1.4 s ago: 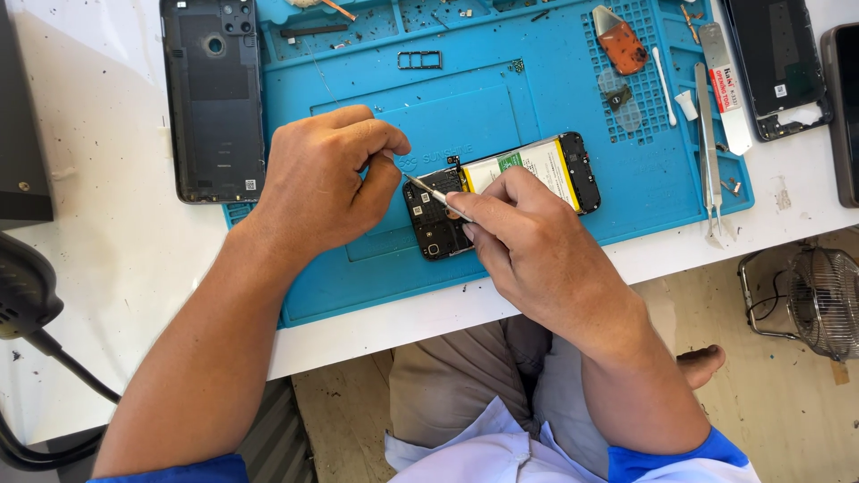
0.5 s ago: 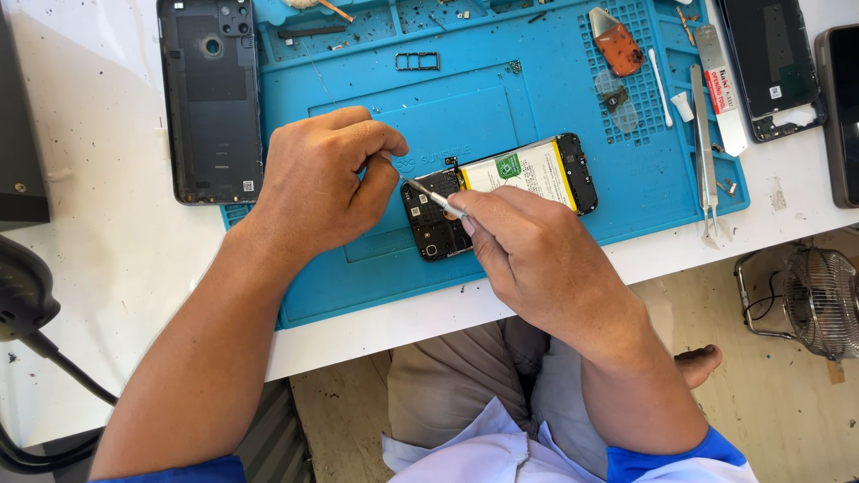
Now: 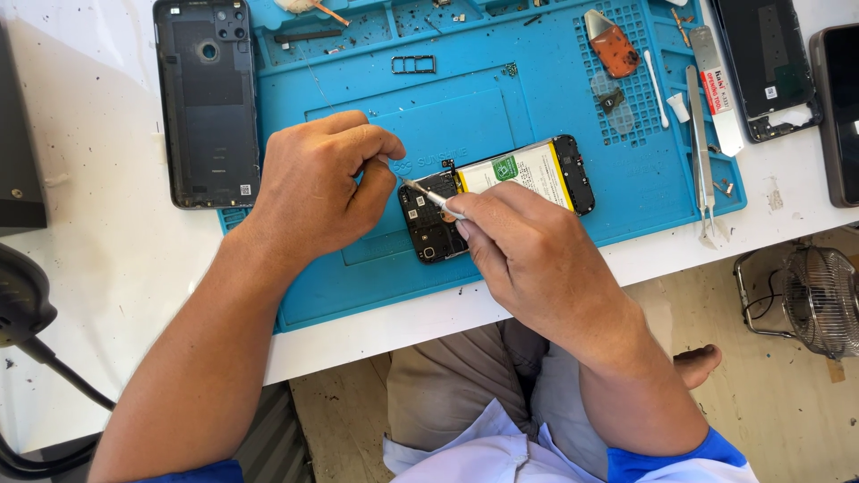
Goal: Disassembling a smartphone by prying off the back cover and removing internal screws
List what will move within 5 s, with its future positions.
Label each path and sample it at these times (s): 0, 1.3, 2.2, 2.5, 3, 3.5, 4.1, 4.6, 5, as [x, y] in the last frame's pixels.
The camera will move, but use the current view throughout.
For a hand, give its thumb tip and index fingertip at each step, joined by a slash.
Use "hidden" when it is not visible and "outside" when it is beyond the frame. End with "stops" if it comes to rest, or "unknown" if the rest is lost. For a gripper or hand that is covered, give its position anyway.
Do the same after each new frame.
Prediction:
silver precision screwdriver with red cap: [452, 209] [507, 187] [574, 266] [556, 270] [558, 266] [559, 246] stops
left hand: [374, 156]/[401, 154] [390, 173]/[414, 156] [398, 182]/[408, 182] [395, 186]/[409, 181] [395, 186]/[410, 183] [406, 195]/[416, 180] [454, 278]/[426, 175] [454, 270]/[422, 175] [460, 266]/[421, 175]
right hand: [466, 223]/[448, 205] [528, 197]/[541, 173] [550, 175]/[510, 182] [545, 185]/[505, 187] [552, 182]/[508, 180] [552, 161]/[513, 157] stops

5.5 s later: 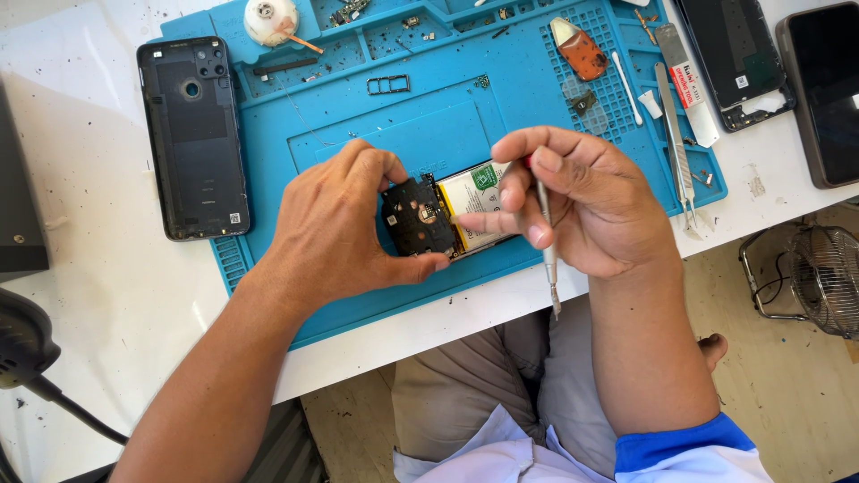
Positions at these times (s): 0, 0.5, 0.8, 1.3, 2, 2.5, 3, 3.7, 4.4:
silver precision screwdriver with red cap: [548, 237] [555, 238] [510, 229] [527, 228] [525, 228] [524, 228] [527, 232] [495, 229] hidden
black plastic motherboard cover: [416, 219] [401, 175] [422, 200] [440, 196] [438, 201] [439, 209] [444, 211] [424, 200] [402, 201]
left hand: [442, 260]/[397, 179] [425, 220]/[383, 121] [452, 246]/[409, 148] [394, 170]/[404, 179] [397, 173]/[402, 188] [403, 176]/[405, 195] [405, 177]/[412, 191] [377, 168]/[388, 179] [373, 188]/[383, 170]
right hand: [540, 160]/[501, 156] [520, 167]/[492, 157] [451, 219]/[446, 195] [470, 210]/[464, 190] [467, 212]/[460, 195] [468, 220]/[458, 198] [474, 226]/[465, 194] [448, 235]/[462, 180] [457, 243]/[446, 208]

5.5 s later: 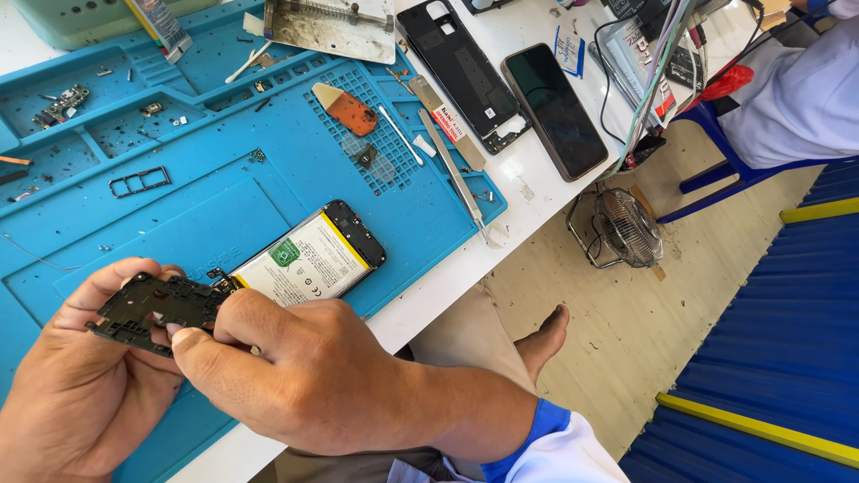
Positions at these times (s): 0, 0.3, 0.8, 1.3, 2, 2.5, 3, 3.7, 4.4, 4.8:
silver precision screwdriver with red cap: hidden hidden [257, 391] [294, 348] [291, 338] [306, 328] [307, 316] [303, 341] [245, 394] [229, 400]
black plastic motherboard cover: [158, 314] [159, 315] [168, 320] [208, 308] [211, 312] [224, 308] [204, 303] [165, 280] [113, 342] [105, 363]
left hand: [154, 310]/[144, 274] [156, 312]/[146, 277] [145, 303]/[157, 284] [137, 303]/[166, 295] [152, 298]/[171, 298] [157, 296]/[183, 287] [140, 289]/[164, 295] [115, 275]/[135, 275] [31, 257]/[133, 242] [34, 262]/[132, 248]
right hand: [198, 343]/[179, 336] [200, 346]/[179, 337] [216, 360]/[187, 327] [237, 330]/[214, 285] [240, 332]/[239, 325] [251, 325]/[226, 300] [234, 333]/[214, 286] [230, 292]/[192, 279] [146, 421]/[153, 329] [137, 426]/[140, 337]

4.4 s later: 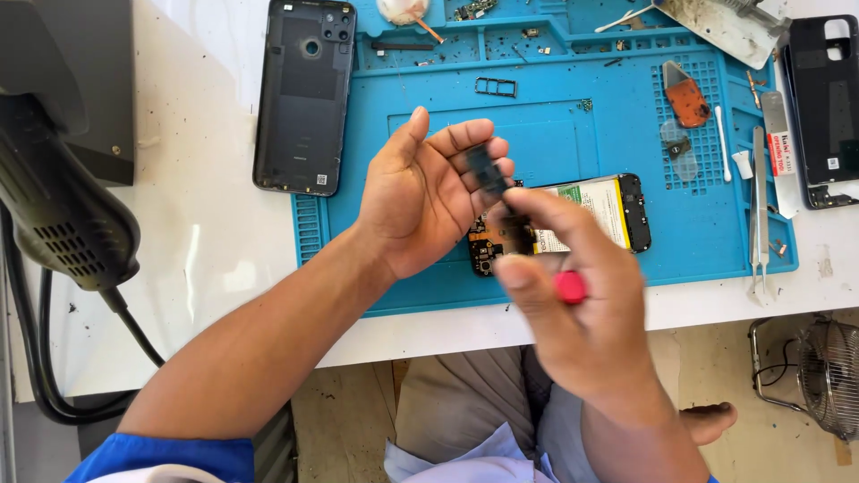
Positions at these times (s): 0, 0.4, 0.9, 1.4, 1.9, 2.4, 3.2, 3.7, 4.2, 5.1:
silver precision screwdriver with red cap: [570, 288] [547, 286] [695, 268] [731, 268] [767, 253] [779, 249] [779, 248] [780, 248] [774, 247] [755, 258]
black plastic motherboard cover: [499, 195] [477, 208] [671, 145] [724, 140] [725, 145] [750, 146] [750, 142] [751, 144] [748, 146] [706, 152]
left hand: [422, 109]/[487, 130] [421, 113]/[484, 134] [436, 176]/[454, 100] [431, 88]/[440, 61] [444, 91]/[434, 97] [398, 96]/[411, 124] [427, 102]/[419, 109] [412, 101]/[412, 107] [414, 106]/[415, 116] [457, 121]/[459, 114]
right hand: [506, 264]/[510, 201] [485, 264]/[495, 202] [702, 200]/[667, 158] [753, 195]/[710, 158] [745, 206]/[701, 154] [783, 205]/[709, 147] [777, 205]/[711, 148] [780, 204]/[711, 149] [779, 207]/[712, 149] [729, 206]/[690, 161]

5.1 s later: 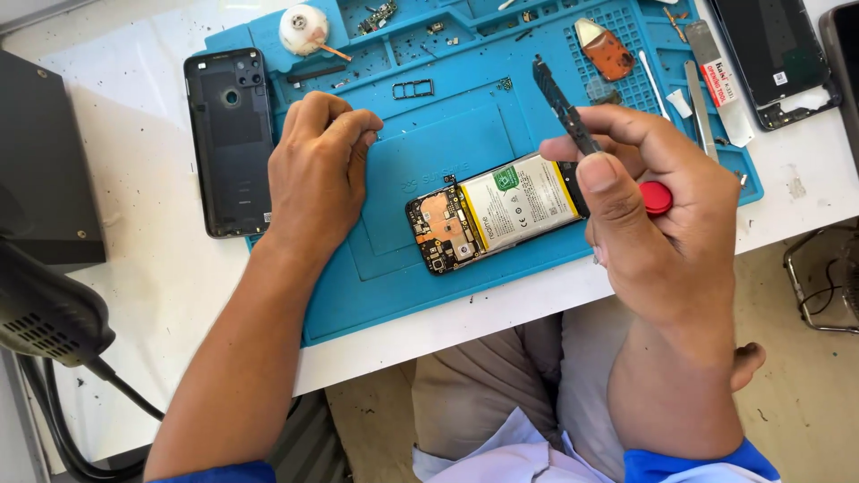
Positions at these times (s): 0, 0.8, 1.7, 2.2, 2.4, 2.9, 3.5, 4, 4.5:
silver precision screwdriver with red cap: [648, 204] [586, 236] [684, 122] [684, 51] [730, 127] [655, 133] [667, 134] [630, 112] [617, 116]
black plastic motherboard cover: [565, 111] [497, 163] [595, 105] [574, 50] stops
left hand: [375, 130]/[378, 121] [449, 225]/[400, 102] [446, 205]/[421, 132] [439, 199]/[418, 133] [462, 238]/[434, 143] [466, 281]/[446, 176] [466, 276]/[462, 202] [446, 264]/[451, 190] [437, 272]/[441, 198]
right hand: [597, 160]/[579, 119] [538, 188]/[503, 167] [624, 109]/[626, 103] [634, 37]/[629, 42] [740, 45]/[755, 23] [668, 103]/[681, 50] [640, 130]/[712, 40] [614, 111]/[694, 44] [601, 117]/[669, 54]

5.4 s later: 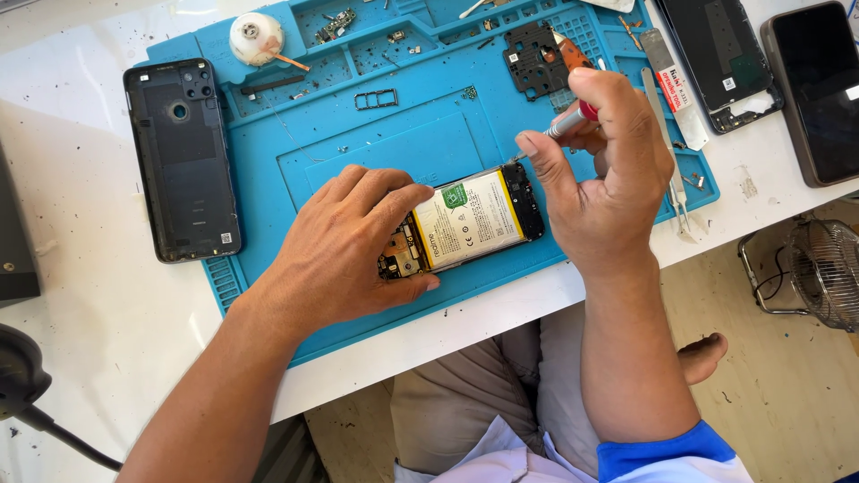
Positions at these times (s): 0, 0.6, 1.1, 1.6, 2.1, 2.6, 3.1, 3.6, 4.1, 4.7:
left hand: [435, 287]/[429, 191] [436, 285]/[428, 196] [449, 299]/[426, 218] [443, 290]/[432, 215] stops
right hand: [530, 130]/[577, 82] [535, 132]/[564, 77] [548, 124]/[583, 70] [538, 129]/[577, 71] [530, 131]/[566, 80] [553, 117]/[586, 67] [544, 135]/[585, 70] [543, 125]/[581, 75] [546, 123]/[592, 67] [545, 124]/[593, 69]

